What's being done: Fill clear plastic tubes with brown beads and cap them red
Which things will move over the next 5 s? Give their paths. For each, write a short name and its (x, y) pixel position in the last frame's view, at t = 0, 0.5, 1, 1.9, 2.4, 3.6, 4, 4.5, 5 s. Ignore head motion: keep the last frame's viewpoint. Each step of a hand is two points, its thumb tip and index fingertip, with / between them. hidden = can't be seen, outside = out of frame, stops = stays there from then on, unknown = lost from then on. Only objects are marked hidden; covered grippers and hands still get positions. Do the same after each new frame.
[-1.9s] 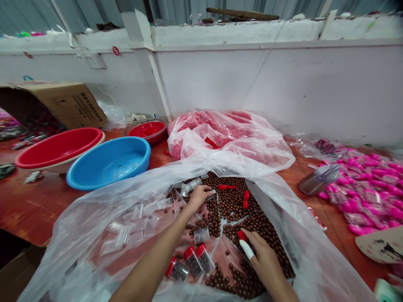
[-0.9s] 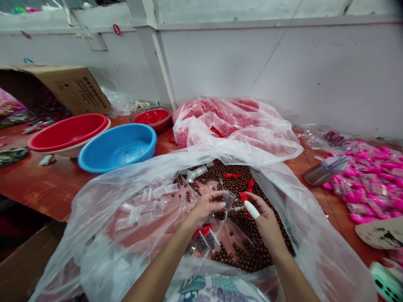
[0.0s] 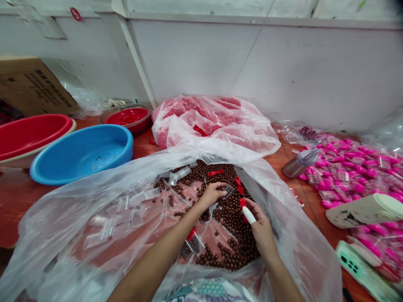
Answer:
clear plastic tube: (226, 191) (224, 202) (221, 214) (214, 231) hidden (191, 260) stops
red cap: (242, 203) (242, 196) (230, 202) (216, 219) hidden (188, 248) stops
clear plastic tube: (190, 222) (190, 222) (190, 222) (190, 222) (190, 222) (195, 221) (201, 212) (207, 211) (218, 204)
red cap: (239, 185) (239, 185) (239, 185) (239, 185) (239, 185) (234, 187) (235, 185) (232, 196) (245, 208)
left hand: (229, 194)/(229, 186) (225, 205)/(225, 195) (219, 219)/(221, 206) (211, 211)/(220, 208) unknown
right hand: (245, 209)/(244, 199) (245, 203)/(243, 192) (234, 210)/(230, 198) (214, 239)/(211, 216) (216, 236)/(218, 216) (239, 203)/(233, 190) (242, 199)/(235, 189) (243, 205)/(238, 197) (253, 216)/(252, 203)

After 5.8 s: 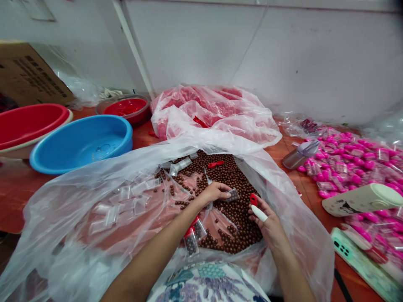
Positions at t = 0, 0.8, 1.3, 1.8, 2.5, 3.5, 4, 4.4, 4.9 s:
clear plastic tube: (232, 195) (226, 205) (224, 209) (221, 208) (218, 211) (216, 217) (219, 220) stops
red cap: (254, 200) (240, 196) (230, 198) (225, 202) (222, 205) (220, 215) (224, 221) stops
left hand: (234, 197)/(233, 192) (224, 215)/(224, 201) (223, 217)/(224, 205) (219, 215)/(219, 203) (220, 217)/(220, 205) (222, 220)/(226, 208) (224, 223)/(229, 211) (224, 226)/(229, 211) (220, 225)/(228, 211)
right hand: (253, 208)/(253, 196) (247, 199)/(243, 188) (240, 201)/(236, 187) (235, 207)/(229, 196) (235, 213)/(228, 200) (236, 223)/(225, 211) (241, 230)/(231, 218) stops

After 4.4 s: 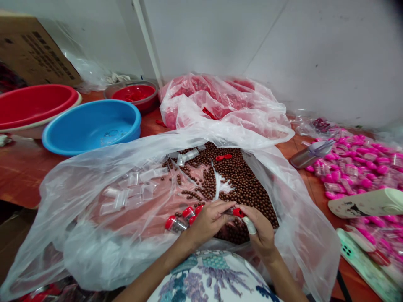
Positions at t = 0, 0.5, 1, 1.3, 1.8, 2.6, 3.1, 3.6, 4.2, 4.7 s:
clear plastic tube: (229, 211) (228, 211) (226, 210) (225, 208) (225, 210) (221, 216) (221, 219) (219, 223) (219, 235) (218, 242)
red cap: (237, 212) (236, 212) (232, 206) (231, 203) (230, 204) (226, 204) (223, 208) (222, 211) (223, 225) (223, 231)
left hand: (233, 216)/(238, 203) (228, 215)/(237, 203) (230, 214)/(235, 201) (229, 212)/(232, 198) (229, 209)/(232, 196) (219, 199)/(228, 196) (218, 201)/(231, 216) unknown
right hand: (248, 223)/(240, 210) (247, 223)/(239, 210) (242, 216)/(233, 203) (241, 213)/(232, 200) (234, 217)/(231, 199) (222, 226)/(228, 200) (221, 224)/(226, 198) (220, 232)/(225, 204) (230, 233)/(224, 221) (219, 255)/(223, 224)

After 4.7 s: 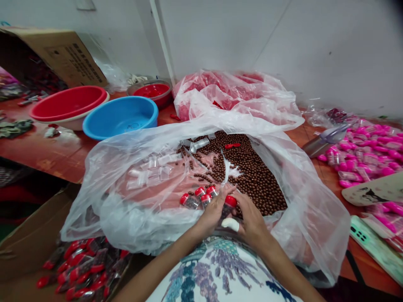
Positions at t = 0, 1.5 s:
left hand: (224, 188)/(237, 190) (192, 213)/(183, 190)
right hand: (227, 220)/(231, 194) (210, 204)/(207, 181)

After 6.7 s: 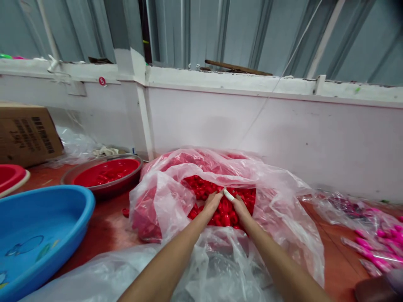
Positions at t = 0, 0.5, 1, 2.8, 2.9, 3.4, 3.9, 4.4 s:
handful of red caps: (223, 208) (230, 237) outside outside outside outside outside outside
handful of red caps: hidden hidden hidden (224, 214) (226, 207) (245, 273) outside outside
left hand: (225, 191)/(223, 194) (235, 205)/(235, 212) outside (227, 225)/(230, 207) (228, 217)/(231, 201) outside/(241, 228) outside/(258, 300) outside

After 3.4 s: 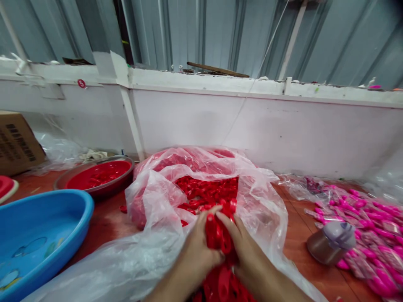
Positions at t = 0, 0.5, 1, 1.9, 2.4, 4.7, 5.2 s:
handful of red caps: (232, 275) (237, 277) outside outside outside outside outside
handful of red caps: (219, 232) (237, 267) outside outside outside outside outside
large clear plastic bag of brown beads: (176, 273) (176, 273) (176, 273) (176, 273) (176, 273) hidden outside
left hand: (225, 254)/(220, 206) (236, 299)/(237, 258) outside unknown

